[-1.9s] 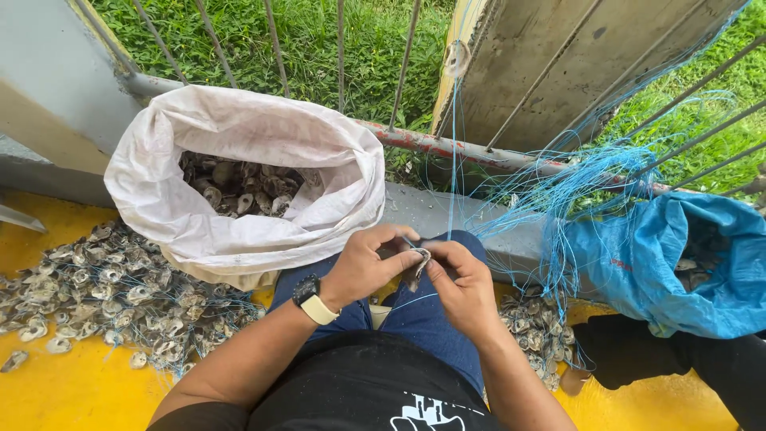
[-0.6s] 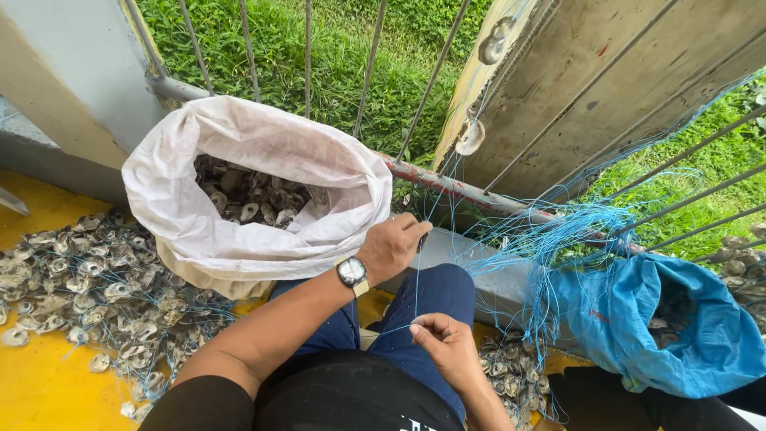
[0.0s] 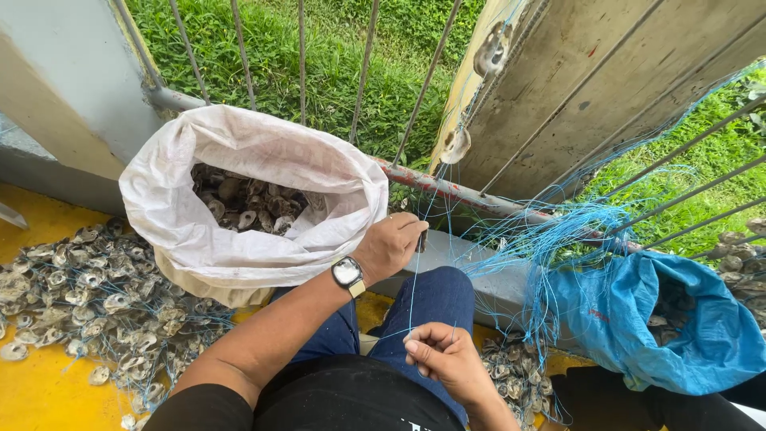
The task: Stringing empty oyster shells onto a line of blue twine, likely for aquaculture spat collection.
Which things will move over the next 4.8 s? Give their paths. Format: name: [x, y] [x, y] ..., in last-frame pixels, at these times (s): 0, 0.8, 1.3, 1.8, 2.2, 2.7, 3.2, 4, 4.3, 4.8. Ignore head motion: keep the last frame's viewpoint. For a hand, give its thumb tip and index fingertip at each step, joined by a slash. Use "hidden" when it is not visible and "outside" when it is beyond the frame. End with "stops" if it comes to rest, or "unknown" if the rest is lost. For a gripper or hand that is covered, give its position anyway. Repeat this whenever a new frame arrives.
grey-brown oyster shell: [421, 239] [430, 224] [436, 238] [440, 243] [436, 234] [440, 235] [427, 224] [422, 187] stops
blue twine strung with shells: [414, 287] [421, 278] [450, 211] [452, 190] [445, 213] [425, 276] [415, 274] [437, 224] [417, 230] [420, 234]
left hand: [417, 234]/[425, 225] [422, 226]/[433, 210] [435, 224]/[437, 218] [436, 225]/[437, 219] [434, 221]/[438, 205] [439, 227]/[445, 218] [432, 207]/[428, 206] [225, 191]/[229, 190] [229, 187]/[230, 183] [242, 185]/[238, 188]
right hand: [410, 342]/[406, 343] [414, 348]/[413, 350] [465, 233]/[462, 232] [446, 200]/[452, 188] [444, 254]/[455, 231] [418, 315]/[416, 311] [404, 333]/[404, 330] [423, 292]/[421, 276] [412, 292]/[415, 281] [399, 292]/[396, 280]

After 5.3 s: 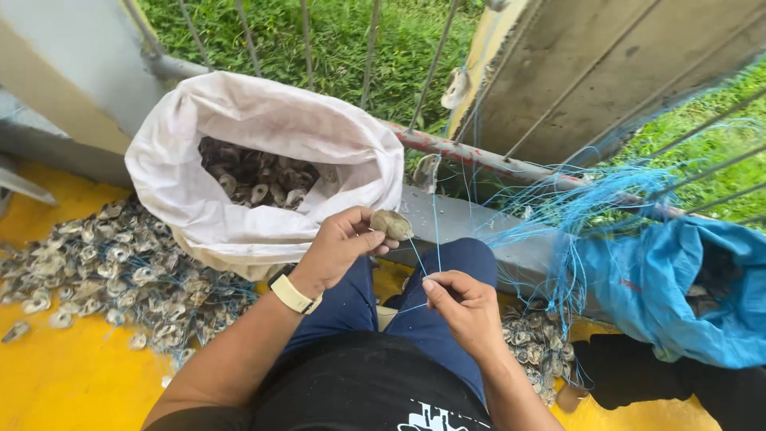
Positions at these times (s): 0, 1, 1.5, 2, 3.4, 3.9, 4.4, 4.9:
small rounded oyster shell: [390, 225] [432, 289] [430, 295] [430, 284] [434, 296] [433, 287] [432, 278] [435, 288]
blue twine strung with shells: [437, 233] [465, 235] [465, 233] [442, 292] [450, 257] [456, 263] [445, 263] [446, 259]
left hand: [380, 237]/[389, 227] [428, 293]/[426, 285] [438, 294]/[441, 272] [434, 279]/[440, 271] [440, 282]/[439, 259] [439, 288]/[442, 282] [438, 280]/[441, 262] [442, 277]/[442, 273]
right hand: [428, 287]/[424, 286] [449, 290]/[444, 276] [440, 298]/[443, 287] [449, 317]/[448, 306] [455, 260]/[450, 255] [449, 272]/[470, 248] [432, 328]/[432, 321] [431, 335]/[432, 331]

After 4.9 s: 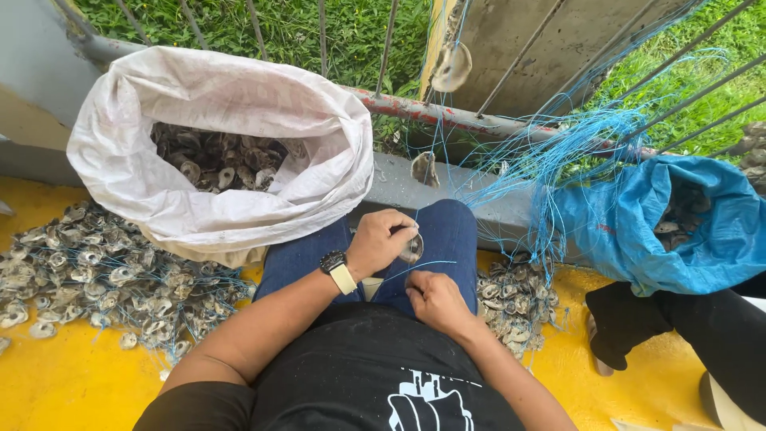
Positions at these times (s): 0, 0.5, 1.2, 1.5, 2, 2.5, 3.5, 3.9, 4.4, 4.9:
small rounded oyster shell: [410, 247] [410, 196] [410, 196] [410, 196] [410, 196] [410, 196] [410, 196] [410, 196] [410, 196] hidden
grey and white oyster shell: hidden hidden hidden [233, 147] [305, 172] [379, 206] [401, 225] [408, 215] [418, 235] [413, 222]
blue twine strung with shells: [418, 215] [422, 229] [400, 199] [400, 192] [395, 201] [403, 217] [411, 197] [454, 179] [444, 170] [441, 171]
left hand: [414, 234]/[415, 230] [371, 207]/[368, 191] [251, 133]/[240, 118] [221, 147]/[218, 137] [293, 180]/[298, 158] [372, 211]/[393, 196] [391, 220]/[398, 209] [401, 226]/[413, 218] [414, 210]/[419, 204] [409, 222]/[410, 214]
right hand: [410, 292]/[411, 289] [424, 259]/[426, 235] [404, 223]/[401, 214] [405, 220]/[403, 211] [393, 222]/[394, 214] [409, 230]/[408, 224] [415, 227]/[412, 225] [432, 217]/[433, 218] [421, 221]/[421, 217] [422, 221]/[420, 223]

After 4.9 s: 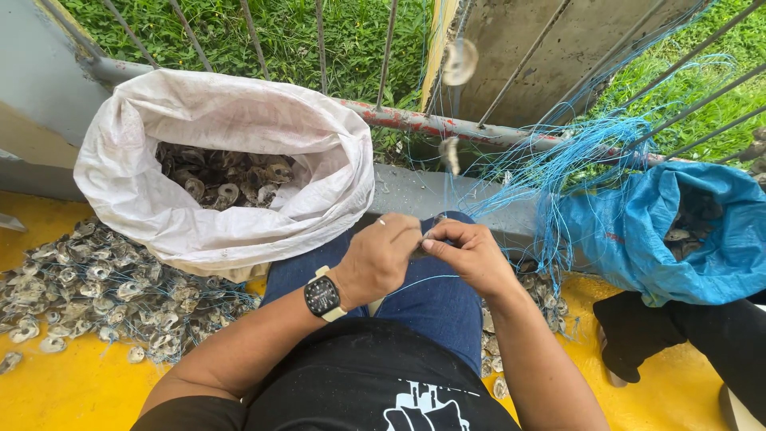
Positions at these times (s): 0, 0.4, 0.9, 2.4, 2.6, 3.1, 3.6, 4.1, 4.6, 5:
grey and white oyster shell: [419, 247] [415, 242] [421, 241] [415, 259] [417, 257] [416, 277] [426, 268] [445, 276] [439, 297] [427, 307]
blue twine strung with shells: [446, 195] [437, 193] [408, 192] [431, 198] [445, 201] [438, 238] [483, 273] [477, 283] [496, 311] [521, 314]
left hand: [415, 249]/[416, 241] [409, 244]/[411, 235] [415, 236]/[410, 228] [411, 244]/[415, 230] [413, 239]/[414, 231] [416, 270]/[426, 253] [423, 265]/[428, 256] [435, 268]/[441, 259] [419, 268]/[414, 266] [427, 299]/[425, 299]
right hand: [428, 244]/[426, 246] [419, 248]/[418, 240] [430, 240]/[425, 239] [418, 245]/[414, 240] [424, 242]/[422, 239] [433, 248]/[428, 247] [443, 265]/[441, 256] [449, 256]/[445, 254] [445, 292]/[447, 292] [439, 296]/[444, 291]

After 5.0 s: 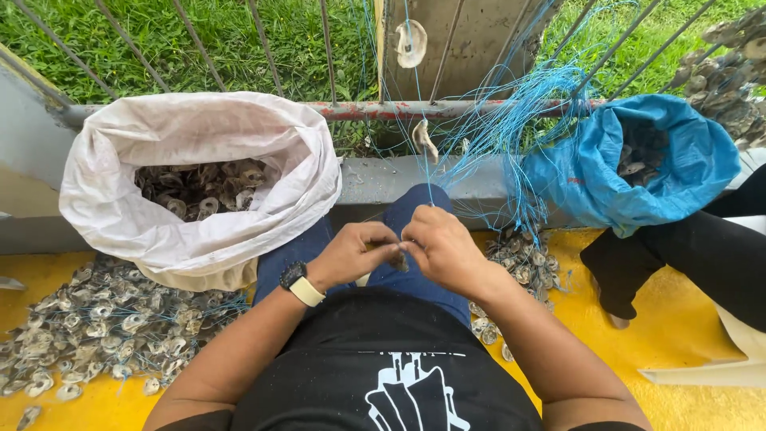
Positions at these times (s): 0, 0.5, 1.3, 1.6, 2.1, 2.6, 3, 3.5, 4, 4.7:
grey and white oyster shell: [397, 257] [372, 275] hidden hidden hidden hidden hidden hidden hidden hidden
blue twine strung with shells: [429, 186] [403, 191] [327, 65] stops
bare strand of blue twine: hidden hidden hidden hidden hidden hidden outside [402, 104] [328, 247] [362, 231]
left hand: [397, 251]/[396, 253] [379, 257]/[372, 258] [358, 234]/[351, 217] [350, 162]/[347, 147] outside outside outside [397, 241]/[403, 239] [276, 270]/[277, 273] [173, 196]/[176, 193]
right hand: [405, 243]/[409, 238] [388, 249]/[384, 245] [392, 248]/[395, 237] [399, 244]/[402, 237] [407, 239]/[410, 232] [409, 234]/[411, 230] [409, 233]/[412, 228] [404, 215]/[392, 199] [391, 239]/[387, 229] [380, 239]/[379, 232]

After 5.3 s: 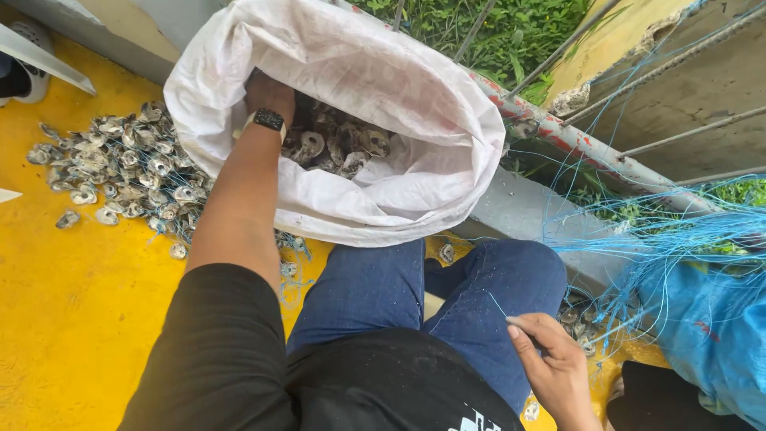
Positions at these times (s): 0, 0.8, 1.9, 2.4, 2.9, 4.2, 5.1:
rough whitish oyster shell: hidden [405, 216] [487, 310] [487, 315] [487, 324] [505, 365] [505, 369]
bare strand of blue twine: [499, 306] [498, 312] [520, 344] [516, 338] [521, 353] [548, 406] [554, 408]
left hand: [284, 81]/[284, 67] [397, 208]/[412, 198] [490, 297]/[513, 286] [492, 299]/[511, 294] [494, 309]/[517, 306] [516, 352]/[545, 346] [519, 355]/[546, 351]
right hand: [511, 333]/[510, 323] [516, 337]/[516, 326] [527, 359]/[530, 349] [527, 360]/[529, 351] [535, 377]/[535, 367] outside/[561, 422] [566, 429]/[569, 421]

